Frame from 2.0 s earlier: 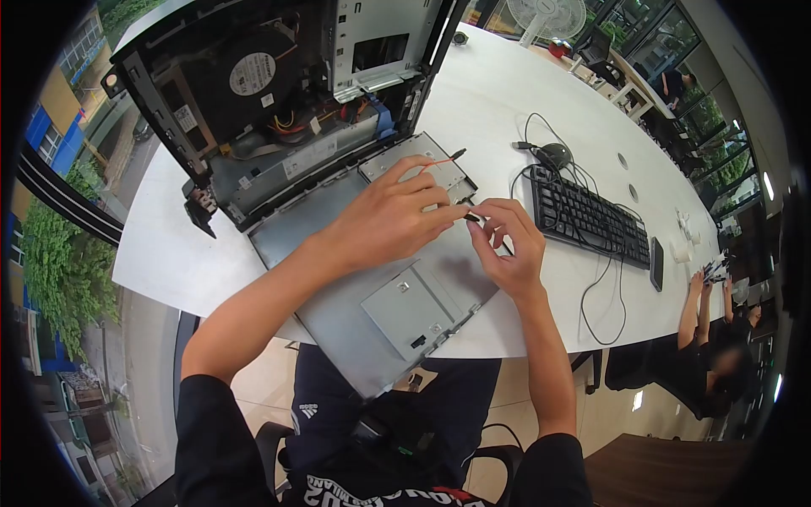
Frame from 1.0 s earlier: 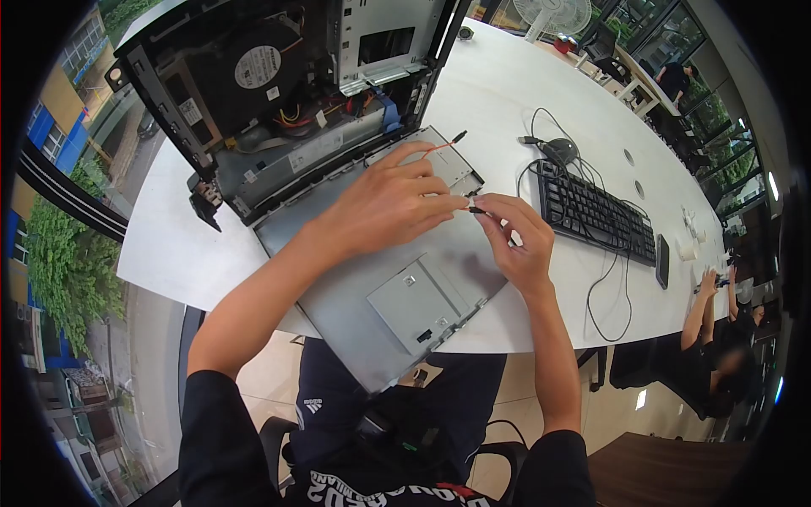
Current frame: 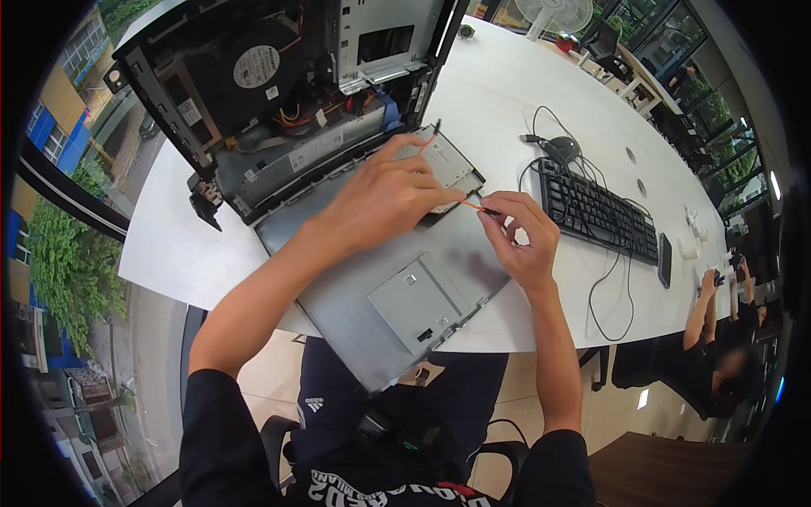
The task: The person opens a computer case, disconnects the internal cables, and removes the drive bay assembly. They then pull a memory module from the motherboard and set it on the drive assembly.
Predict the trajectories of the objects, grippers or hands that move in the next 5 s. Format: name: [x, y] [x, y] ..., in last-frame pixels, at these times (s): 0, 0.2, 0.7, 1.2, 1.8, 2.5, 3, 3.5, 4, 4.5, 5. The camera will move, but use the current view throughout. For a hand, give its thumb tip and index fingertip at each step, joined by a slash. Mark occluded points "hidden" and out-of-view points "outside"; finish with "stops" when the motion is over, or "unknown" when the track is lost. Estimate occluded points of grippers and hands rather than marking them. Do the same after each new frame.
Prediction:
orange SATA cable: [466, 203] [465, 202] [466, 198] [462, 193] [461, 191] [463, 180] [465, 178] [470, 174] [468, 176] [474, 171] [476, 171]
left hand: [429, 203]/[461, 195] [427, 200]/[460, 193] [423, 199]/[448, 186] [424, 196]/[446, 181] [415, 192]/[448, 179] [407, 181]/[445, 168] [412, 184]/[440, 169] [428, 179]/[441, 156] [427, 182]/[442, 164] [426, 183]/[441, 165] [424, 186]/[436, 167]
right hand: [485, 215]/[486, 203] [484, 214]/[485, 202] [490, 209]/[491, 200] [494, 206]/[496, 195] [498, 204]/[501, 192] [511, 196]/[514, 185] [513, 195]/[516, 184] [522, 193]/[527, 180] [521, 192]/[526, 180] [530, 189]/[535, 177] [537, 186]/[541, 174]

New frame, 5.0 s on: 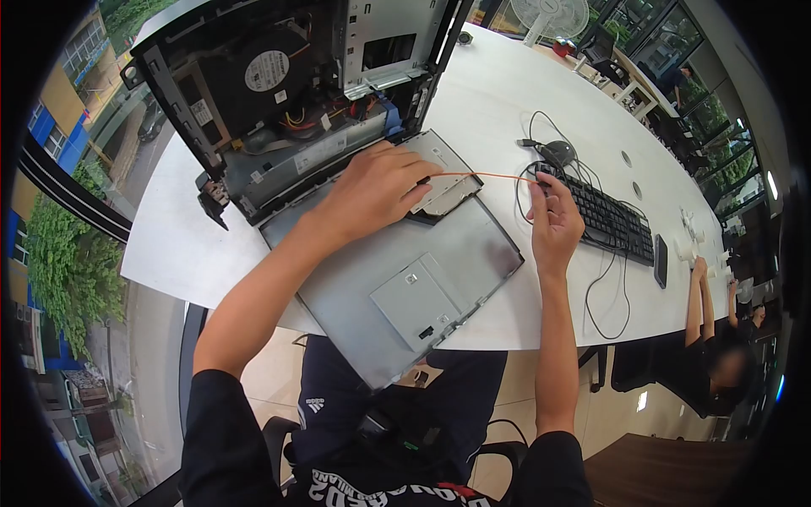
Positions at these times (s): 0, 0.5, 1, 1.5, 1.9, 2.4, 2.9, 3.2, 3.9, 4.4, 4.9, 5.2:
orange SATA cable: [475, 174] [481, 183] [475, 183] [468, 171] [467, 174] [464, 164] [425, 139] [381, 155] [321, 204] [314, 217] stops
left hand: [425, 188]/[437, 170] [428, 192]/[437, 181] [429, 183]/[420, 173] [418, 167]/[432, 156] [413, 163]/[424, 155] [414, 156]/[415, 145] [392, 145]/[392, 135] [349, 179]/[346, 173] [291, 241]/[289, 232] [285, 264]/[273, 249] [283, 269]/[284, 258] [285, 269]/[284, 261]
right hand: [533, 188]/[537, 176] [538, 186]/[540, 177] [525, 195]/[531, 183] [513, 199]/[517, 189] [515, 198]/[518, 186] [526, 198]/[528, 181] [534, 194]/[535, 181] [540, 194]/[539, 183] [547, 197]/[548, 184] stops

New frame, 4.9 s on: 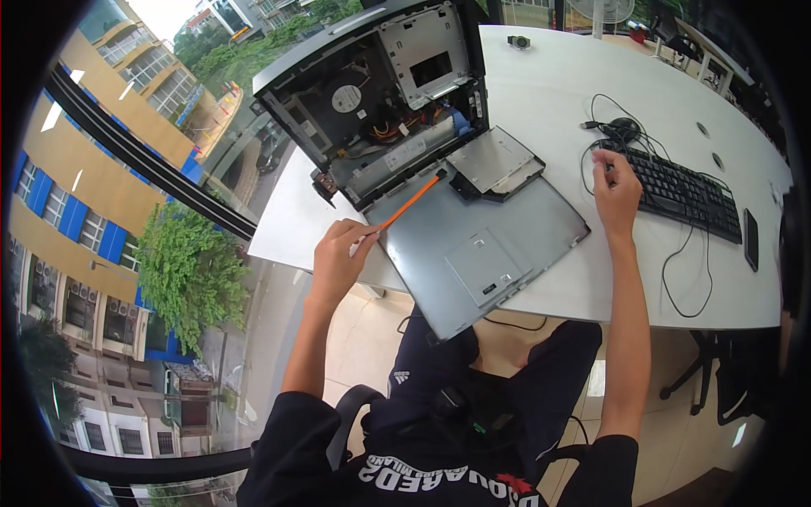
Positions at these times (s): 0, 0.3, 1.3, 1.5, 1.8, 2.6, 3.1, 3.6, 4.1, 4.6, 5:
orange SATA cable: [408, 204] [409, 203] [425, 194] stops
left hand: [375, 236]/[376, 228] [376, 235]/[375, 230] [384, 200]/[385, 190] [397, 184]/[398, 173] [440, 132]/[441, 115] [448, 98]/[433, 85] [448, 101]/[434, 87] [452, 106]/[432, 91] stops

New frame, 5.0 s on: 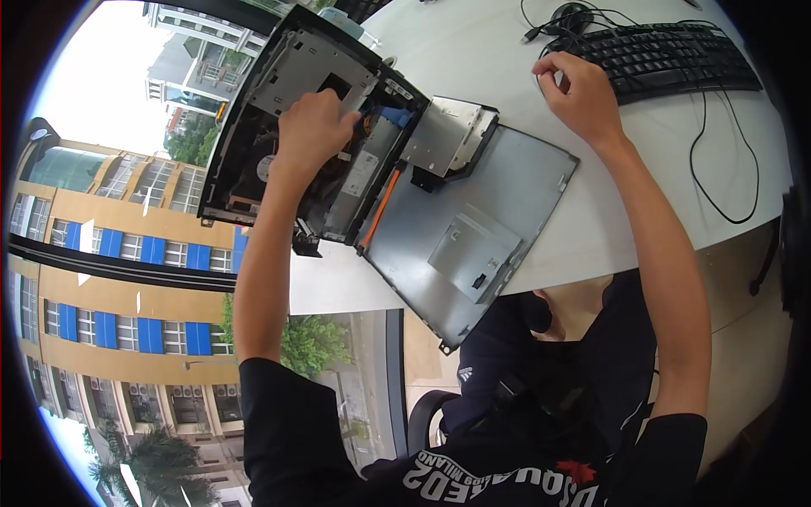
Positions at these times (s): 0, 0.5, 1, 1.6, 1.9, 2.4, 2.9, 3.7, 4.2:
metal drive cage with blue latch: [317, 79] [315, 77] [362, 105] [439, 141] [475, 150] [493, 155] stops
left hand: [355, 115]/[332, 115] [358, 109]/[335, 107] [406, 142]/[376, 135] [480, 174]/[449, 169] [508, 174]/[483, 176] [527, 177]/[501, 179] [524, 185]/[502, 188] [527, 177]/[490, 195] [521, 178]/[502, 188]

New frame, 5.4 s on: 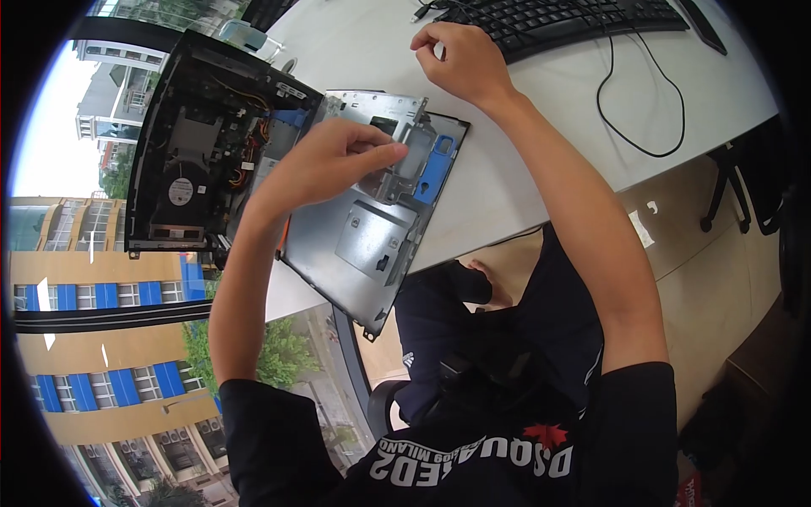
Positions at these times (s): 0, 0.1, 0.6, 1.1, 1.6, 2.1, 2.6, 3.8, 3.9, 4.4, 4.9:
left hand: [402, 154]/[392, 158] [405, 152]/[395, 158] [406, 151]/[396, 154] [406, 143]/[396, 151] [404, 120]/[380, 134] [426, 111]/[368, 130] [411, 145]/[391, 151] [422, 117]/[354, 136] [418, 118]/[352, 137] [414, 144]/[394, 148] [403, 157]/[390, 151]

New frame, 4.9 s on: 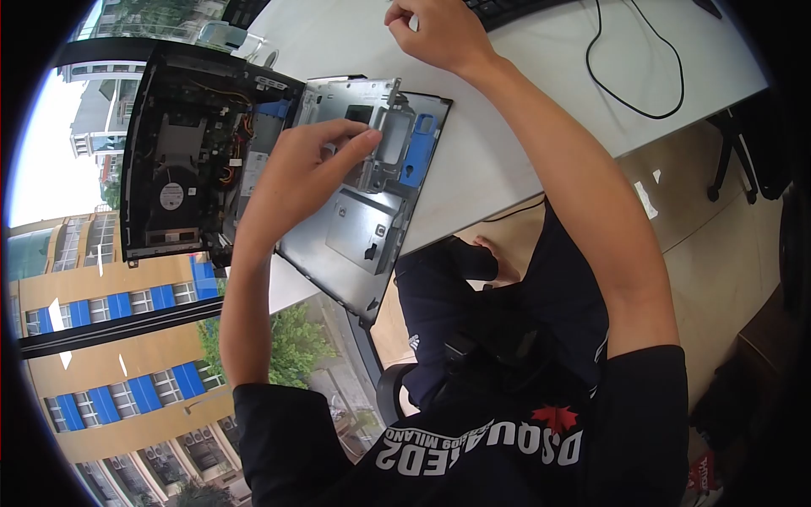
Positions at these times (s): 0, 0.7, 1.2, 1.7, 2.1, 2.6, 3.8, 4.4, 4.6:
metal drive cage with blue latch: [364, 127] [361, 126] [361, 126] [351, 122] [347, 130] [347, 130] [355, 133] [338, 118] [345, 115]
left hand: [378, 138]/[369, 134] [378, 141]/[372, 136] [379, 138]/[372, 135] [376, 134]/[374, 133] [299, 128]/[283, 105] [142, 151]/[121, 143] [298, 129]/[298, 117] [273, 119]/[271, 112] [281, 116]/[279, 109]

